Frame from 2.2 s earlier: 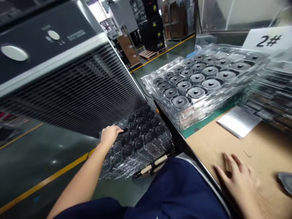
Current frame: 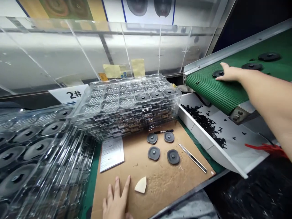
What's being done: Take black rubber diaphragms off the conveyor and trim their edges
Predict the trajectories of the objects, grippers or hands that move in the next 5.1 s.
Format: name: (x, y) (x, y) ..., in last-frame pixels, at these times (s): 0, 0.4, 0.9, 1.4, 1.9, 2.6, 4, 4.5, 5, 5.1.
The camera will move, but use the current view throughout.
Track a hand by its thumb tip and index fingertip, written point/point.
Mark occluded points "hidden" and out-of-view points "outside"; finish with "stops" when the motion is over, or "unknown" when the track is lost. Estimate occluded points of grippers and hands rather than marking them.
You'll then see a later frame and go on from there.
black rubber diaphragm: (219, 74) (181, 124) (157, 194) (115, 192) (122, 186) (122, 183) (139, 198) (144, 204) (145, 212) (140, 212)
cream wedge-shaped sponge: (141, 186) (141, 186) (141, 186) (145, 191) (133, 187) (134, 176) (133, 211) (146, 189) (134, 194) (157, 174)
left hand: outside/(127, 179) (146, 209)/(134, 189) (159, 211)/(164, 193) (105, 199)/(111, 184) (120, 189)/(118, 181) (120, 189)/(118, 179) (137, 211)/(139, 181) outside/(141, 187) outside/(142, 192) outside/(142, 190)
right hand: (228, 64)/(232, 77) (190, 131)/(183, 118) (162, 195)/(152, 195) (144, 188)/(137, 184) (129, 178)/(126, 178) (130, 181)/(127, 182) (139, 207)/(128, 203) (152, 200)/(142, 198) (142, 194)/(132, 195) (155, 175)/(150, 165)

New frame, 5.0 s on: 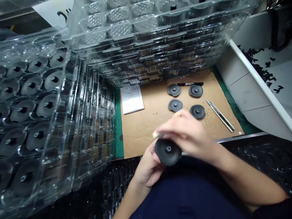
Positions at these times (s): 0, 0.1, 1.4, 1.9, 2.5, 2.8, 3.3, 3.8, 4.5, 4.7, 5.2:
black rubber diaphragm: (168, 150) (164, 149) (157, 145) (161, 154) (164, 161) (158, 160) (160, 158) (157, 152) (159, 158) (157, 157) (153, 153)
cream wedge-shaped sponge: (156, 134) (177, 123) (149, 150) (170, 158) (156, 143) (155, 141) (153, 139) (151, 137) (144, 149) (144, 151) (174, 143)
left hand: (163, 155)/(164, 135) (157, 157)/(165, 133) (160, 153)/(154, 132) (164, 164)/(157, 137) (155, 167)/(164, 144) (146, 164)/(159, 142) (150, 157)/(163, 146) (144, 156)/(159, 139) (152, 159)/(160, 140) unknown
right hand: (169, 138)/(158, 136) (178, 123)/(172, 114) (164, 157)/(152, 148) (175, 162)/(163, 156) (170, 146)/(159, 144) (175, 143)/(170, 142) (161, 152)/(151, 151) (165, 139)/(153, 140) (164, 152)/(151, 149) (159, 151)/(147, 149) (175, 139)/(171, 136)

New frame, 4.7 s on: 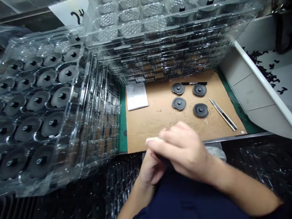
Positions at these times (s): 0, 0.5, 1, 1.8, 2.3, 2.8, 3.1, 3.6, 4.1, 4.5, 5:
black rubber diaphragm: (162, 148) (158, 144) (158, 145) (159, 153) (165, 149) (164, 141) (159, 142) (161, 135) (160, 138) (156, 142) (160, 142)
cream wedge-shaped sponge: (151, 141) (177, 139) (154, 144) hidden hidden (151, 146) (175, 128) (150, 142) (169, 139) (182, 130) (156, 147)
right hand: (165, 141)/(153, 139) (178, 135)/(174, 132) (159, 150)/(148, 146) (176, 135)/(171, 134) (172, 143)/(157, 142) (163, 144)/(152, 141) (177, 128)/(171, 126) (166, 147)/(154, 140) (177, 145)/(166, 139) (185, 130)/(179, 125) (179, 149)/(164, 144)

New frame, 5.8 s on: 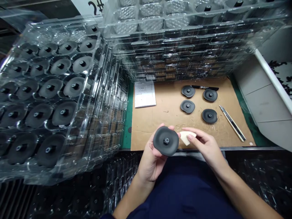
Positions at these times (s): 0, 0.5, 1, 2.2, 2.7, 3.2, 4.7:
black rubber diaphragm: (166, 141) (165, 140) (173, 151) (166, 141) (184, 142) (191, 142) (187, 135)
cream wedge-shaped sponge: (187, 137) (166, 145) (166, 146) (164, 126) stops
left hand: (162, 151)/(164, 127) (170, 148)/(164, 126) (167, 156)/(173, 137) (150, 141)/(167, 127) (190, 159)/(164, 120) (198, 155)/(179, 125) (199, 145)/(187, 124)
right hand: (188, 136)/(183, 130) (170, 149)/(160, 144) (182, 147)/(167, 146) unknown

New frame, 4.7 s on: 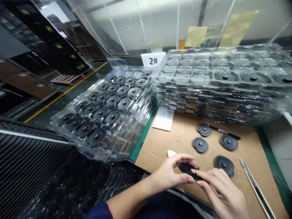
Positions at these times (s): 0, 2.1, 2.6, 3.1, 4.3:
black rubber diaphragm: hidden hidden hidden (215, 188) (157, 143)
right hand: (201, 186)/(195, 175) outside unknown

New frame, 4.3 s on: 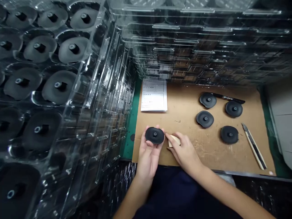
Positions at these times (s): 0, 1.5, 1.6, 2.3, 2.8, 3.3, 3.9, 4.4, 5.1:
black rubber diaphragm: (155, 135) (163, 132) (163, 133) (162, 134) (173, 142) (197, 173) (225, 210) outside (193, 176)
cream wedge-shaped sponge: (174, 141) (169, 141) (177, 121) (167, 129) (202, 146) outside outside outside (204, 158)
left hand: (150, 140)/(149, 128) (163, 138)/(157, 126) (163, 138)/(157, 126) (162, 138)/(157, 125) (172, 150)/(168, 130) (206, 195)/(192, 157) outside/(211, 174) outside/(215, 179) (184, 180)/(187, 152)
right hand: (170, 148)/(167, 135) (172, 134)/(167, 134) (175, 126)/(171, 125) (172, 130)/(166, 128) (199, 146)/(192, 140) outside/(207, 208) outside (258, 212)/(241, 204) (201, 161)/(196, 158)

